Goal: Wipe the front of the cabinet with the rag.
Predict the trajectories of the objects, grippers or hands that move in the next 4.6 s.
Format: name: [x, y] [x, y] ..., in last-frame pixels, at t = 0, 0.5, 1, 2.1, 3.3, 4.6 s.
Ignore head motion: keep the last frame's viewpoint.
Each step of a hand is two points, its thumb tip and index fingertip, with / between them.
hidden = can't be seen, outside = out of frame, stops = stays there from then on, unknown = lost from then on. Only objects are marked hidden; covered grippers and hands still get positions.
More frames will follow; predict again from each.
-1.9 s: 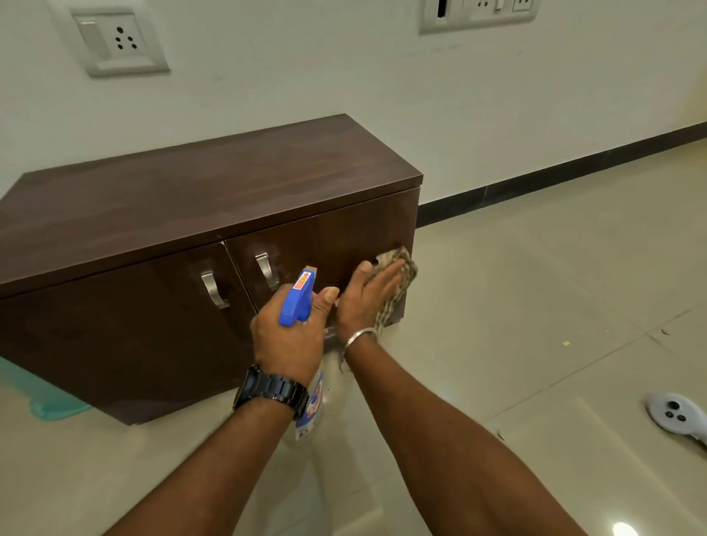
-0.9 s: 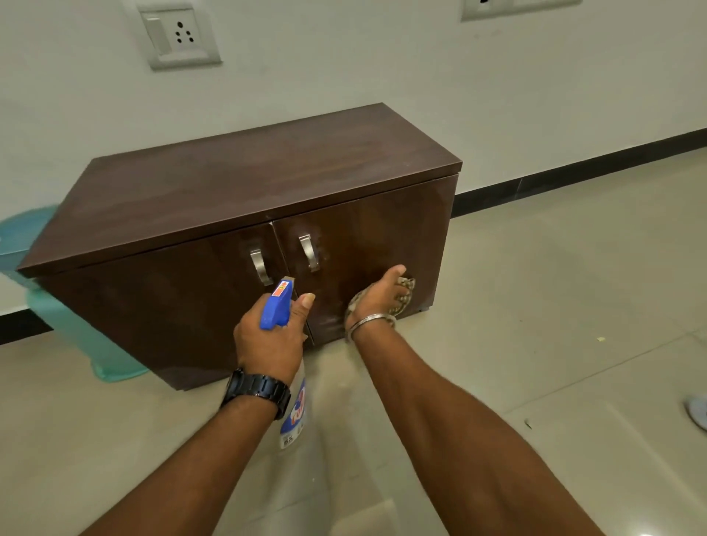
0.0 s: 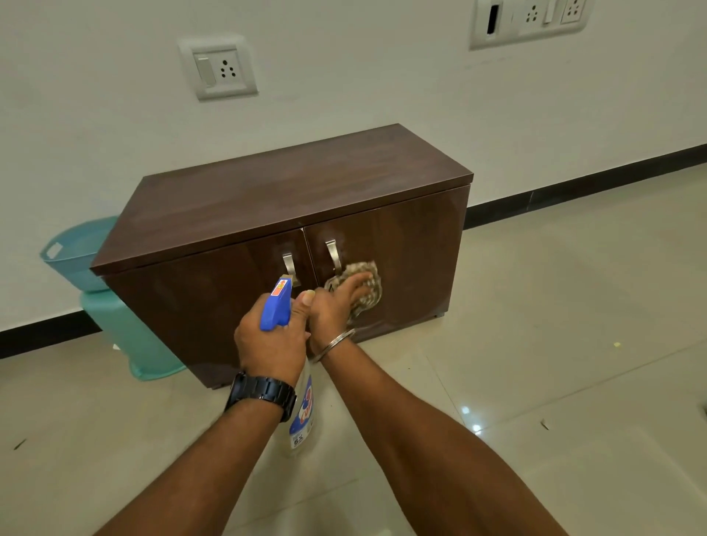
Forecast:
spray bottle with blue nozzle: [276, 312] [281, 310] [298, 306] [332, 303] [352, 288] [287, 322]
green checkered rag: [360, 285] [373, 264] [373, 306] [442, 301] [451, 220] [341, 278]
left hand: [307, 291]/[295, 305] [310, 291]/[300, 303] [327, 287]/[317, 299] [360, 289]/[349, 299] [383, 269]/[371, 277] [320, 298]/[309, 320]
right hand: [316, 292]/[365, 276] [342, 303]/[352, 249] [328, 313]/[370, 285] [448, 278]/[447, 289] [404, 222]/[437, 195] [334, 309]/[319, 282]

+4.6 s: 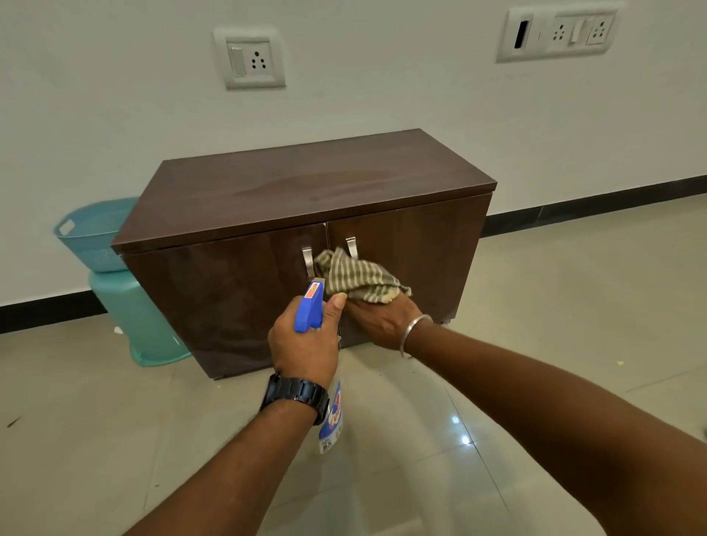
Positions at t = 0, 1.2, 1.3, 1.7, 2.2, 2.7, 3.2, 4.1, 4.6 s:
spray bottle with blue nozzle: [309, 314] [293, 321] [294, 322] [307, 324] [349, 315] [350, 310] [275, 336] [239, 363] [187, 366]
green checkered rag: [358, 276] [360, 238] [359, 256] [398, 307] [441, 313] [459, 328] [344, 327] [232, 257] [177, 268]
left hand: [343, 293]/[330, 314] [322, 299]/[311, 313] [325, 300]/[312, 314] [339, 307]/[325, 320] [379, 300]/[365, 317] [377, 296]/[367, 303] [302, 316]/[285, 342] [263, 336]/[251, 364] [213, 335]/[206, 363]
right hand: [349, 307]/[336, 278] [346, 285]/[324, 240] [337, 309]/[321, 264] [392, 323]/[374, 297] [402, 303]/[433, 296] [447, 285]/[456, 308] [334, 395]/[319, 355] [273, 296]/[250, 278] [237, 303]/[205, 286]

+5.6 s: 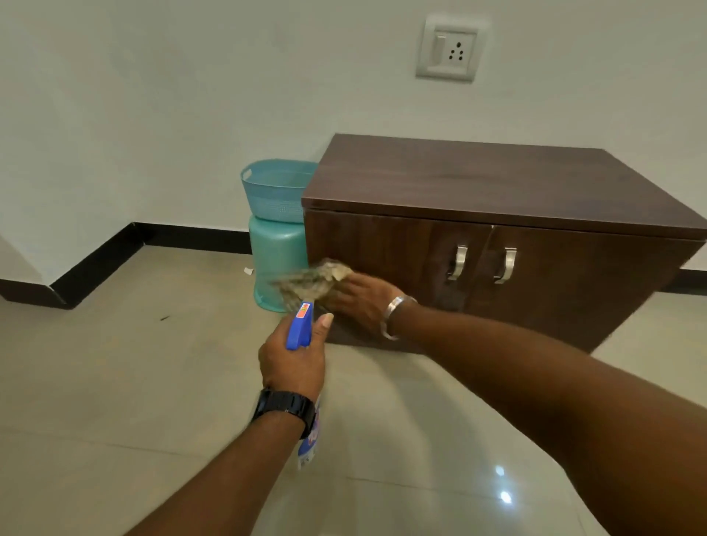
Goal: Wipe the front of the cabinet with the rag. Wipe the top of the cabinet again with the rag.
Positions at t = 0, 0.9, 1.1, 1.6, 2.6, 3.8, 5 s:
spray bottle with blue nozzle: [299, 333] [415, 327] [431, 327] [434, 315] [381, 284] [535, 292] [483, 238]
green checkered rag: [310, 284] [486, 287] [491, 296] [502, 250] [396, 227] [592, 273] [569, 182]
left hand: [327, 313]/[313, 335] [452, 309]/[438, 321] [466, 310]/[462, 317] [467, 296]/[458, 305] [415, 257]/[396, 283] [585, 276]/[554, 293] [519, 220]/[506, 233]
right hand: [361, 317]/[339, 303] [493, 343]/[479, 307] [470, 313]/[468, 278] [479, 288]/[480, 251] [411, 271]/[399, 246] [538, 293]/[562, 256] [565, 195]/[550, 178]

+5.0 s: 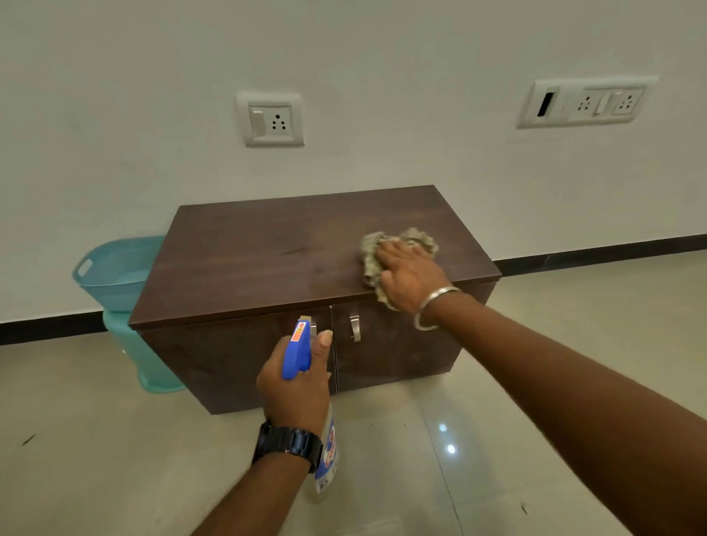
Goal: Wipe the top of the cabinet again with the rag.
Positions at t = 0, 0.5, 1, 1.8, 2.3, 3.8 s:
spray bottle with blue nozzle: [297, 358] [246, 270] [220, 166] [190, 151] [203, 167] [153, 194]
green checkered rag: [389, 252] [272, 258] [446, 236] [391, 217] [414, 200] [212, 206]
left hand: [327, 333]/[319, 345] [283, 238]/[273, 262] [254, 135]/[245, 177] [227, 140]/[211, 147] [232, 145]/[227, 180] [189, 177]/[168, 200]
right hand: [384, 270]/[377, 245] [247, 295]/[250, 270] [416, 248]/[438, 242] [355, 232]/[375, 220] [394, 214]/[406, 207] [201, 233]/[204, 221]

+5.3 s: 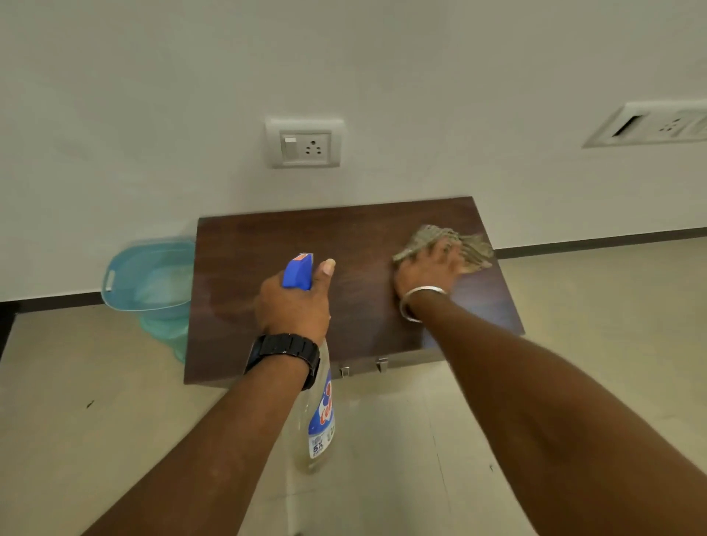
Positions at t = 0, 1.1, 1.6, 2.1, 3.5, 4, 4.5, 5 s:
spray bottle with blue nozzle: [297, 276] [288, 296] [231, 327] [157, 318] [307, 246] [358, 251] [336, 225] [165, 192]
green checkered rag: [444, 245] [352, 302] [407, 303] [220, 271] [420, 263] [477, 249] [386, 289] [268, 295]
left hand: [331, 257]/[317, 282] [322, 275]/[308, 307] [265, 300]/[250, 324] [188, 288]/[179, 327] [340, 228]/[324, 252] [394, 235]/[369, 264] [373, 205]/[349, 240] [207, 163]/[193, 190]
right hand: [407, 261]/[425, 245] [323, 349]/[325, 313] [366, 334]/[379, 310] [188, 324]/[188, 291] [401, 298]/[401, 278] [455, 270]/[467, 250] [369, 334]/[361, 316] [271, 273]/[271, 267]

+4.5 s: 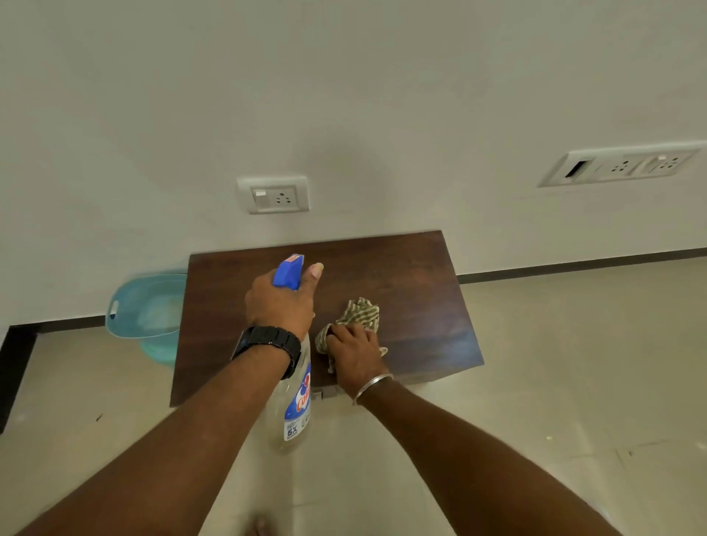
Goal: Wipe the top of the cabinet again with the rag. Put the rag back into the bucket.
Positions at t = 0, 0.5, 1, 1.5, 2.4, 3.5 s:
spray bottle with blue nozzle: [288, 276] [140, 259] outside outside [75, 273] [88, 288]
green checkered rag: [353, 320] [237, 332] [124, 277] [134, 268] [153, 294] [148, 309]
left hand: [318, 260]/[302, 287] [174, 234]/[163, 256] [34, 205]/[16, 199] [17, 216]/[21, 209] [92, 255]/[83, 247] [119, 289]/[86, 276]
right hand: [336, 363]/[330, 345] [239, 313]/[240, 308] [130, 272]/[130, 260] [143, 275]/[140, 267] [154, 295]/[158, 291] [153, 300]/[161, 297]

